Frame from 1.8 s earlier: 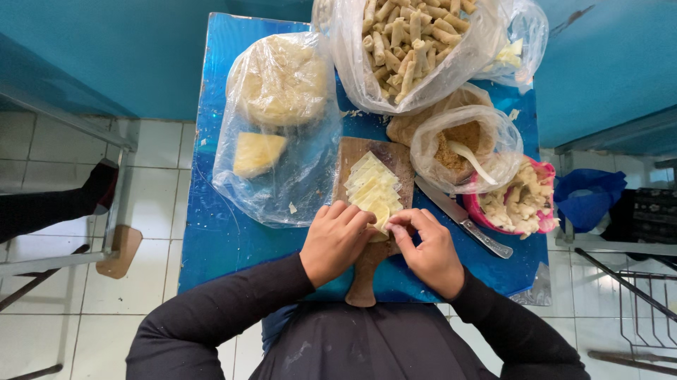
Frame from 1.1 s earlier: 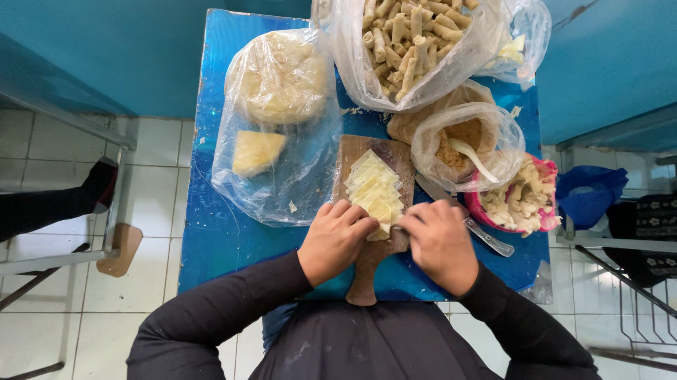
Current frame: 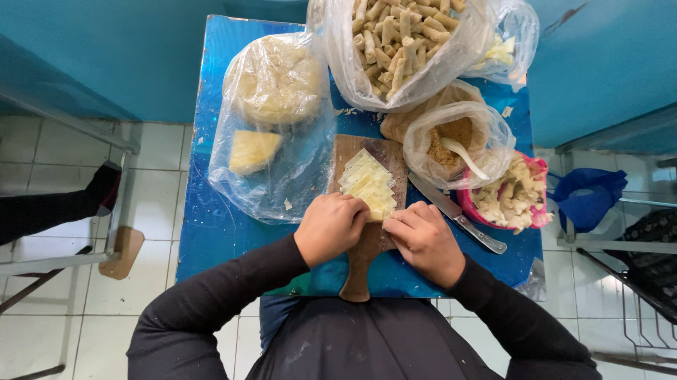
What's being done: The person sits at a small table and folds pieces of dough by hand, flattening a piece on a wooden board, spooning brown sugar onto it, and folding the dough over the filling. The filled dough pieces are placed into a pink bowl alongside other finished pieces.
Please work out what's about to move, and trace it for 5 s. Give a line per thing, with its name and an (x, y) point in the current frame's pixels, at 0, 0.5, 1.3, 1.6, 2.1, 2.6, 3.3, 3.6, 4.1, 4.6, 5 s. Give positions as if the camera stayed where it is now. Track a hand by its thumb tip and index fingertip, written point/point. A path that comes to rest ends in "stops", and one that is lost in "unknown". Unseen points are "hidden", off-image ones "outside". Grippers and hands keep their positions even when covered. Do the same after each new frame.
left hand: (364, 214)/(362, 216) (366, 216)/(364, 217) (372, 222)/(368, 219) (372, 222)/(367, 218) (367, 225)/(365, 220) (369, 230)/(365, 222) (369, 223)/(364, 219) (366, 219)/(362, 214) (356, 229)/(357, 216) (357, 227)/(364, 220) (361, 228)/(365, 219)
right hand: (390, 235)/(386, 226) (388, 239)/(381, 227) (385, 221)/(390, 218) (388, 219)/(389, 212) (384, 227)/(382, 218) (384, 221)/(387, 219) (385, 219)/(383, 211) (386, 221)/(375, 209) (388, 225)/(367, 212) (387, 224)/(378, 214) (382, 227)/(379, 215)

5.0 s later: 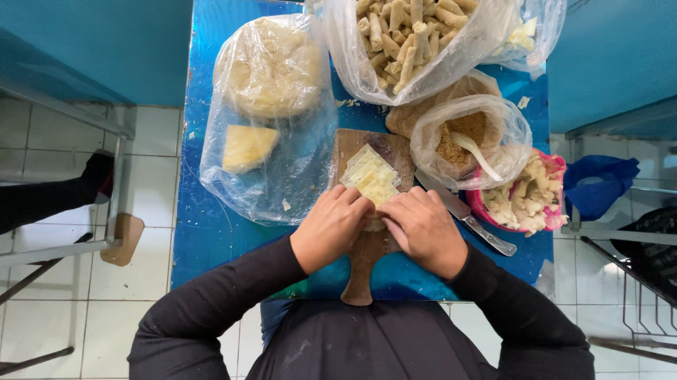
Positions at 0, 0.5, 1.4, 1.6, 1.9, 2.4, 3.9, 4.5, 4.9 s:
thin yellow dough wrapper: (376, 213) (375, 212) (374, 210) (375, 209) (375, 209) (373, 208) (370, 201) (370, 186) (389, 177)
left hand: (364, 222)/(368, 213) (370, 215)/(366, 212) (364, 210)/(368, 207) (358, 217)/(369, 208) (359, 219)/(366, 208) (361, 213)/(367, 206) (362, 206)/(366, 199) (365, 205)/(366, 182) (375, 197)/(369, 171)
right hand: (386, 222)/(382, 210) (383, 212)/(384, 208) (386, 214)/(381, 206) (394, 215)/(382, 204) (385, 223)/(381, 204) (384, 213)/(384, 205) (381, 208)/(377, 198) (396, 202)/(378, 183) (403, 177)/(401, 167)

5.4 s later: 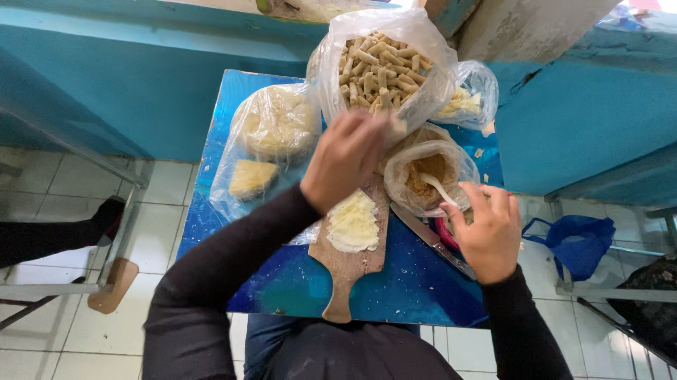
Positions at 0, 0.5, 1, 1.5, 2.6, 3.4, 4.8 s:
white plastic spoon: (440, 189) (434, 178) (454, 175) (400, 218) (427, 185) stops
thin yellow dough wrapper: (353, 231) (353, 231) (353, 231) (353, 231) (365, 231) (366, 240) (361, 240)
left hand: (378, 139)/(388, 119) (359, 186)/(361, 169) (339, 243)/(337, 233) (344, 238)/(338, 233) (366, 233)/(367, 223) (364, 260)/(370, 246) (357, 253)/(358, 246)
right hand: (445, 207)/(460, 185) (437, 186)/(434, 177) (475, 166)/(468, 166) (430, 212)/(420, 211) (406, 221)/(411, 208) (386, 248)/(383, 237) (375, 250)/(372, 243)

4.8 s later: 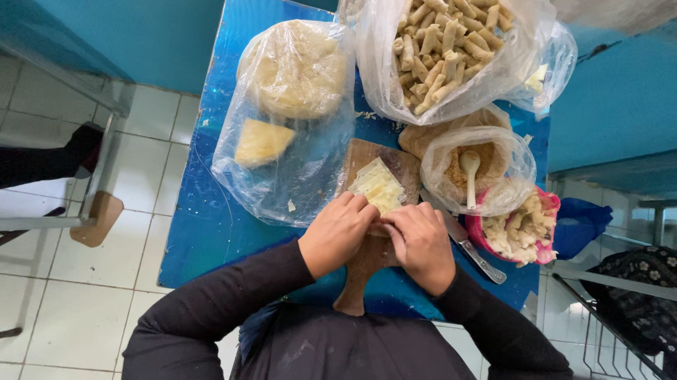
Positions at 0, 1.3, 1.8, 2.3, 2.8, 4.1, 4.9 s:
white plastic spoon: (471, 175) (471, 175) (471, 175) (471, 175) (473, 174) (474, 189) (407, 211)
thin yellow dough wrapper: (380, 222) (380, 210) (380, 194) (504, 54) hidden hidden hidden
left hand: (367, 227)/(370, 220) (364, 216)/(369, 211) (369, 206)/(373, 186) (371, 204)/(370, 194) (369, 211)/(361, 205) (363, 213)/(352, 207) (358, 211)/(353, 208)
right hand: (387, 228)/(386, 220) (387, 214)/(387, 207) (394, 204)/(384, 187) (487, 96)/(519, 75) (456, 203)/(475, 181) (508, 184)/(500, 183) (429, 212)/(425, 208)

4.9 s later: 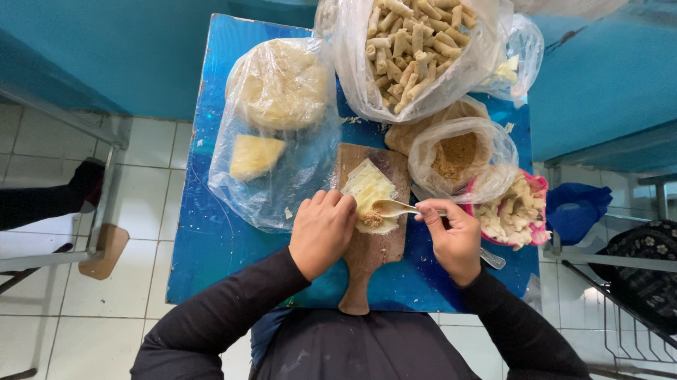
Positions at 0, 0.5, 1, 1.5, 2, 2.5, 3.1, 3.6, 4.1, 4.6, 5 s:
white plastic spoon: (402, 209) (487, 153) (456, 165) stops
left hand: (355, 215)/(349, 211) (355, 221)/(352, 218) (366, 221)/(365, 209) (367, 223)/(374, 212) (365, 229)/(381, 213) (363, 228)/(368, 221) (364, 213)/(361, 209) (355, 222)/(362, 216) (361, 219)/(364, 213) (353, 219)/(361, 213) (354, 218)/(360, 212)
right hand: (424, 208)/(420, 205) (497, 169)/(498, 161) (393, 229)/(399, 225) (390, 228)/(397, 216) (389, 224)/(396, 208) (385, 234)/(379, 221) (376, 214)/(386, 215) (378, 224)/(375, 216) (381, 221)/(377, 210) (380, 215)/(380, 209) (377, 215)/(376, 207)

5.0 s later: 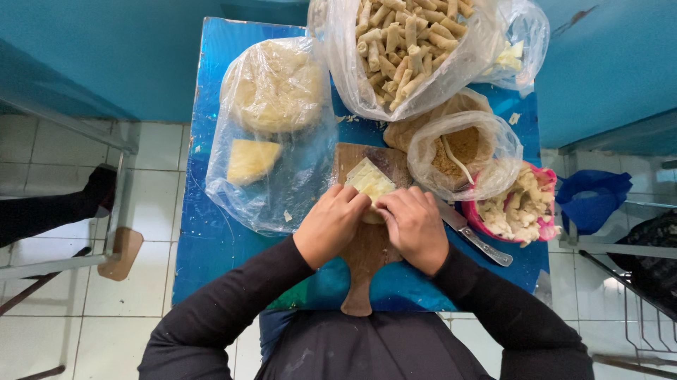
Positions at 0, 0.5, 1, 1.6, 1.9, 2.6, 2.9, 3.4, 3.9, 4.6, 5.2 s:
white plastic spoon: (458, 160) (458, 160) (458, 160) (457, 134) (459, 141) (465, 139) (479, 134) (399, 182) (393, 187) (482, 146) (477, 145)
thin yellow dough wrapper: (373, 205) (370, 189) (400, 185) hidden hidden hidden hidden hidden hidden hidden hidden
left hand: (357, 216)/(363, 210) (360, 199)/(364, 182) (383, 194)/(389, 175) (407, 105)/(394, 78) (400, 96)/(382, 82) (373, 11)/(368, 13) (364, 140)/(363, 123) (350, 191)/(344, 185) (355, 188)/(353, 183) (367, 195)/(369, 184) (369, 199)/(374, 188)
right hand: (381, 212)/(379, 204) (388, 198)/(373, 181) (444, 183)/(460, 156) (457, 135)/(457, 122) (460, 137)/(460, 134) (489, 133)/(479, 131) (515, 132)/(502, 131) (427, 184)/(417, 177) (422, 199)/(415, 189) (512, 159)/(508, 148) (398, 203)/(402, 200)

